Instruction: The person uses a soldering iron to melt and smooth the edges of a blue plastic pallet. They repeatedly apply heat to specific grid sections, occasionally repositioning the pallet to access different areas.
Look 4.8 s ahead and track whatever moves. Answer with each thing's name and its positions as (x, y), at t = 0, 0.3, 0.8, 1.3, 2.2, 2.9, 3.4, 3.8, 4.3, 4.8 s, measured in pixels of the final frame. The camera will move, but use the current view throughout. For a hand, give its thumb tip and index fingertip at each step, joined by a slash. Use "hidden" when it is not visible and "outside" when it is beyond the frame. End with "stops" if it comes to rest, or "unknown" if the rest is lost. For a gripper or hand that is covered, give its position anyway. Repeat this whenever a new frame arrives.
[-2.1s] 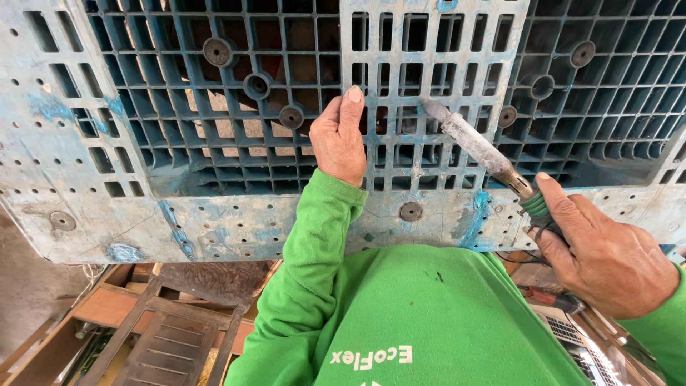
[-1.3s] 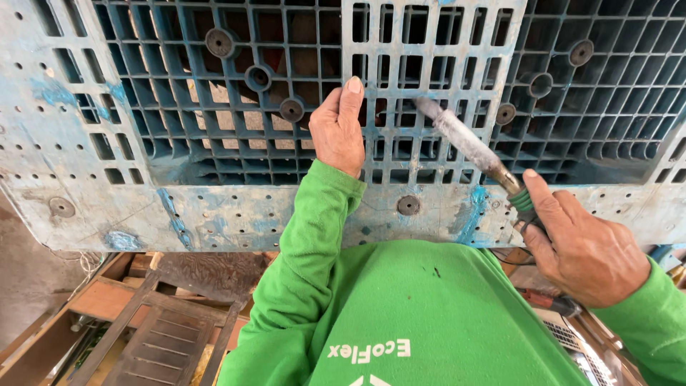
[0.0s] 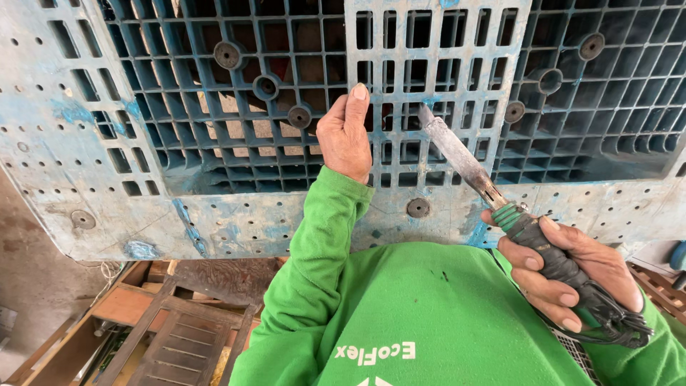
soldering iron with green taped handle: (495, 200) (493, 203) (493, 186) (520, 197) (479, 180) (478, 174) (479, 168) (480, 169) (481, 176) (490, 165)
left hand: (359, 90)/(373, 115) (358, 89)/(373, 112) (356, 89)/(371, 112) (364, 119)/(370, 107) (360, 95)/(372, 120) stops
right hand: (556, 222)/(494, 221) (517, 265)/(516, 221) (505, 243)/(521, 183) (524, 260)/(507, 214) (502, 215)/(510, 188) (497, 202)/(504, 183) (499, 192)/(508, 174) (501, 196)/(509, 183) (500, 202)/(513, 198) (508, 187)/(527, 190)

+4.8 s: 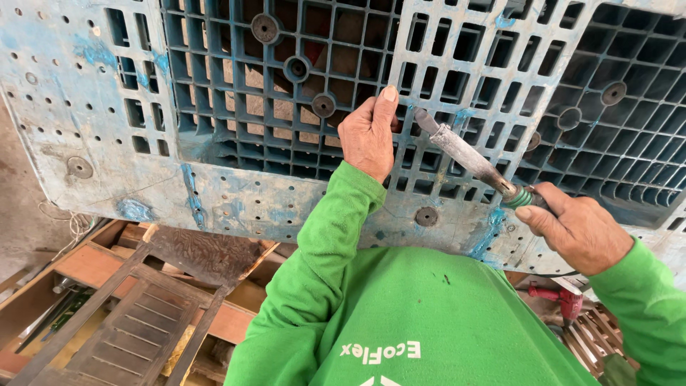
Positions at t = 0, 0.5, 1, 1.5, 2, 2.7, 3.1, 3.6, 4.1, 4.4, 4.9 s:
soldering iron with green taped handle: (502, 186) (507, 172) (511, 170) (500, 188) (503, 190) (505, 189) (504, 189) (504, 194) (510, 189) stops
right hand: (517, 209)/(532, 216) (521, 194)/(535, 198) (524, 192)/(539, 190) (513, 216)/(530, 212) (514, 218)/(530, 218) (517, 214)/(532, 217) (516, 216)/(531, 220) (517, 220)/(529, 227) (523, 208)/(535, 216) (522, 206)/(537, 211) (522, 205)/(538, 209)

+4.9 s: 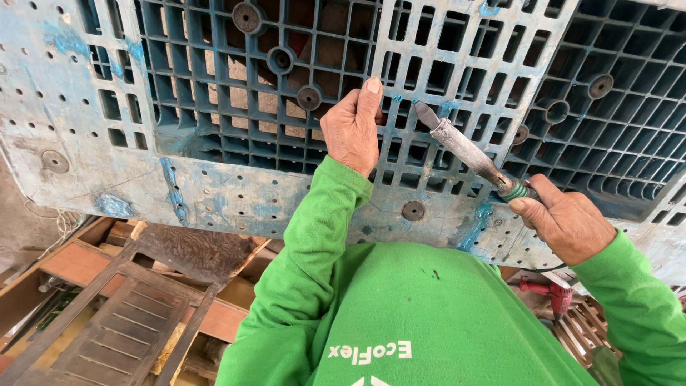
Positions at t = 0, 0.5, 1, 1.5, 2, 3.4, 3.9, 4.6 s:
soldering iron with green taped handle: (501, 181) (493, 186) (484, 199) (452, 208) (438, 210) (480, 225) (489, 214) (490, 196)
left hand: (374, 83)/(377, 119) (374, 81)/(376, 118) (372, 81)/(375, 115) (365, 77)/(369, 111) (360, 73)/(366, 108) (364, 76)/(370, 112) (368, 79)/(374, 117) (371, 83)/(378, 119)
right hand: (512, 200)/(528, 203) (506, 211)/(522, 217) (503, 224)/(500, 237) (477, 227)/(448, 248) (458, 229)/(428, 253) (491, 275)/(468, 263) (470, 259)/(502, 233) (496, 256)/(520, 195)

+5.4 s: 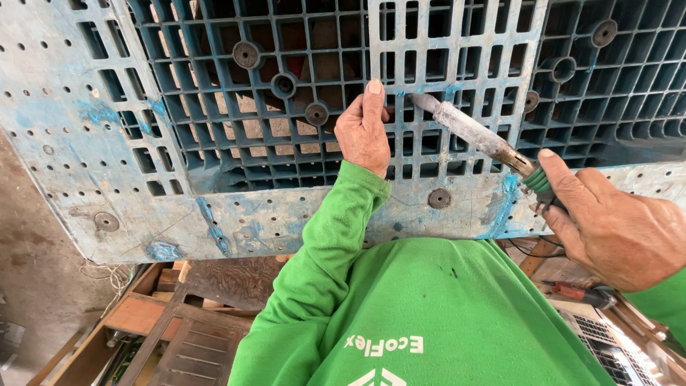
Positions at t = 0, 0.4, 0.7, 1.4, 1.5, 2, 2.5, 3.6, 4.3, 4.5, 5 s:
soldering iron with green taped handle: (518, 163) (518, 158) (518, 160) (514, 162) (514, 158) (488, 200) (490, 190) (482, 180) (519, 177) (507, 178) (512, 152)
left hand: (374, 86)/(388, 115) (376, 85)/(389, 115) (375, 84)/(388, 117) (372, 83)/(385, 118) (372, 83)/(386, 117) (374, 82)/(380, 94) (374, 83)/(381, 93) (372, 84)/(385, 105) (375, 88)/(387, 110) (380, 97)/(392, 109) (367, 94)/(389, 135)
right hand: (549, 219)/(551, 153) (542, 217)/(547, 152) (541, 217)/(546, 154) (537, 215)/(543, 152) (538, 216)/(544, 153) (531, 233)/(504, 230) (542, 204)/(491, 213) (495, 236)/(508, 180) (530, 230)/(544, 175) (527, 229)/(536, 171) (542, 210)/(539, 145)

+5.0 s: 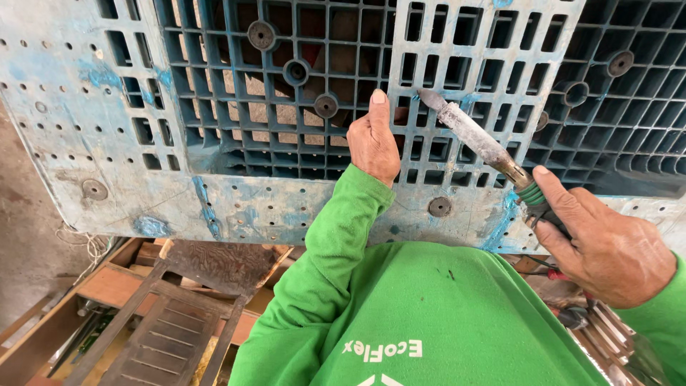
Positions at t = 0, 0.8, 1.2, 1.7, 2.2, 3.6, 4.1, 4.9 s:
soldering iron with green taped handle: (514, 173) (533, 159) (539, 151) (541, 149) (541, 146) (527, 159) (530, 152) (446, 222)
left hand: (377, 95)/(393, 139) (382, 96)/(389, 142) (383, 95)/(389, 140) (382, 96)/(390, 140) (383, 96)/(391, 137) (378, 95)/(385, 140) (375, 92)/(383, 138) (396, 75)/(390, 84)
right hand: (537, 233)/(542, 169) (565, 215)/(560, 152) (579, 204)/(567, 142) (580, 203)/(563, 140) (582, 201)/(566, 141) (561, 216)/(557, 153) (566, 204)/(558, 139) (489, 261)/(445, 237)

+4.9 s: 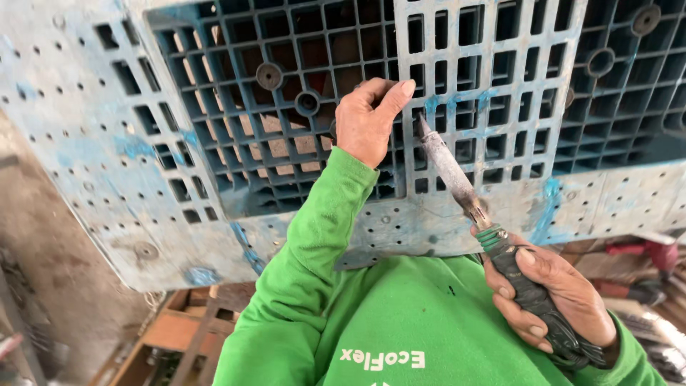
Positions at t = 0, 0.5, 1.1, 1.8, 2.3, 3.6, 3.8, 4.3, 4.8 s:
soldering iron with green taped handle: (480, 218) (459, 238) (523, 222) (511, 185) (511, 181) (517, 170) (513, 170) (512, 171) (517, 159)
left hand: (406, 85)/(401, 93) (409, 80)/(400, 106) (412, 125)/(424, 116) (413, 124)/(413, 109) stops
right hand: (532, 250)/(482, 232) (495, 302)/(448, 247) (510, 274)/(508, 234) (535, 217)/(542, 190) (535, 210)/(537, 184) (539, 194)/(537, 192) (536, 195)/(536, 191) (530, 191)/(535, 188) (532, 178)/(551, 178)

